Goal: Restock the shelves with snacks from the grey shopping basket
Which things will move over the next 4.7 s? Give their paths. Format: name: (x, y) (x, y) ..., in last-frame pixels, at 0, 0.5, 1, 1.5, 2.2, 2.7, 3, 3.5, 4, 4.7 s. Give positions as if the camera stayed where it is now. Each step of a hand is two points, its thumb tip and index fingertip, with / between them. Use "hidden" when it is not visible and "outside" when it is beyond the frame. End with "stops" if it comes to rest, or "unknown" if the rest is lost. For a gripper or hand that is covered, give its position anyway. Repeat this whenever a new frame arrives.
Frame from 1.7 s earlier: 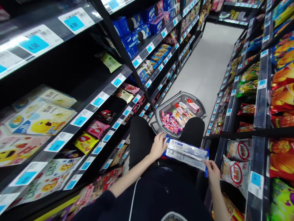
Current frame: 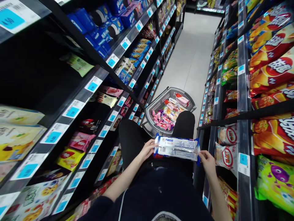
blue and white biscuit packet: (177, 148) (179, 145) (178, 143) (178, 144) (179, 145) (179, 146) (179, 147) (179, 147) (163, 132) (158, 136)
left hand: (157, 145)/(156, 142) (159, 143)/(159, 141) (159, 140)/(159, 139) (160, 140)/(158, 140) (161, 142)/(161, 141) (164, 140)/(164, 140) (161, 140)/(160, 137) (161, 142)/(159, 136) (161, 136)/(157, 126) (143, 140)/(162, 120)
right hand: (199, 153)/(199, 154) (199, 151)/(198, 150) (200, 150)/(195, 147) (201, 144)/(199, 146) (198, 144)/(200, 145) (198, 144)/(201, 148) (196, 153)/(200, 152) (197, 154)/(200, 154) (177, 152)/(179, 153) (188, 114)/(189, 98)

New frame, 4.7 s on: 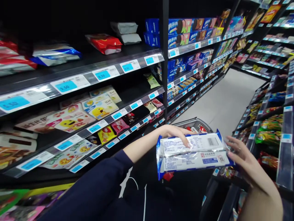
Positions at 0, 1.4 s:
blue and white biscuit packet: (193, 153) (200, 161)
left hand: (189, 148)/(203, 142) (174, 145)/(175, 131)
right hand: (226, 149)/(228, 136) (235, 172)/(237, 172)

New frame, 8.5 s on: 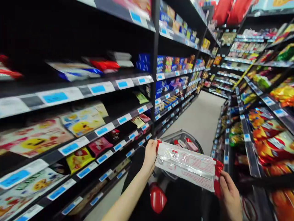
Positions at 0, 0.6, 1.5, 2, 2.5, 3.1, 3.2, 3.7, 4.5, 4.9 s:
white biscuit packet with red ends and green label: (187, 166) (185, 191) (181, 185) (181, 184) (178, 183) (178, 184) (178, 184) (178, 183) (179, 185) (179, 186)
left hand: (157, 139)/(158, 143) (168, 187)/(169, 177) (165, 175)/(168, 176) (174, 180)/(176, 176) (190, 185)/(192, 184) (193, 182)/(195, 181) (192, 181)/(195, 181) (195, 183)/(197, 181) (195, 181)/(197, 177) (193, 178)/(197, 175)

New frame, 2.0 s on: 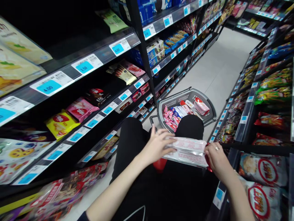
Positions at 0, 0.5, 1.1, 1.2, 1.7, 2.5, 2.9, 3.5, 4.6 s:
white biscuit packet with red ends and green label: (185, 152) (181, 150) (181, 151) (181, 150) (181, 149) (182, 151) (183, 152) (188, 155) (193, 156)
left hand: (176, 148)/(178, 143) (197, 153)/(199, 151) (201, 150)/(205, 149) (201, 150)/(204, 148) (204, 152)/(207, 149) (205, 149)/(207, 144) (202, 146)/(208, 142) (163, 148)/(164, 148) (169, 155)/(167, 157)
right hand: (207, 150)/(205, 155) (210, 158)/(207, 151) (210, 156)/(204, 149) (211, 157)/(204, 148) (210, 152)/(207, 152) (208, 144)/(207, 150) (206, 147)/(207, 152) (213, 152)/(215, 158) (217, 151)/(216, 153)

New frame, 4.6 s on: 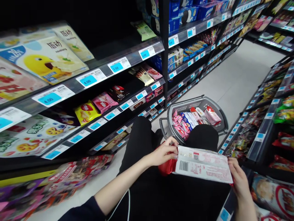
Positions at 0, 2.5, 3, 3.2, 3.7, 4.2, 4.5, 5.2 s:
white biscuit packet with red ends and green label: (202, 165) hidden hidden hidden hidden hidden hidden (193, 122)
red and white biscuit packet: hidden hidden hidden hidden (161, 113) (154, 122) (156, 123) (147, 127)

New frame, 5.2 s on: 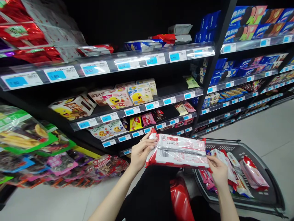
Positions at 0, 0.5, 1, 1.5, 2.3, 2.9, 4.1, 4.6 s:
red and white biscuit packet: (178, 151) (163, 168) (166, 171) (164, 165) (159, 159) stops
left hand: (152, 146)/(155, 146) (151, 163)/(154, 163) (150, 161)/(149, 164) (147, 153)/(145, 157) (172, 162)/(171, 163) (167, 160)/(170, 161) (173, 159)/(172, 149) (152, 144)/(153, 144)
right hand: (204, 159)/(203, 157) (169, 167)/(167, 162) (159, 161)/(160, 165) (182, 166)/(179, 165) (177, 168)/(176, 166) (171, 167)/(174, 169) (176, 165)/(177, 165) (177, 163)/(178, 163)

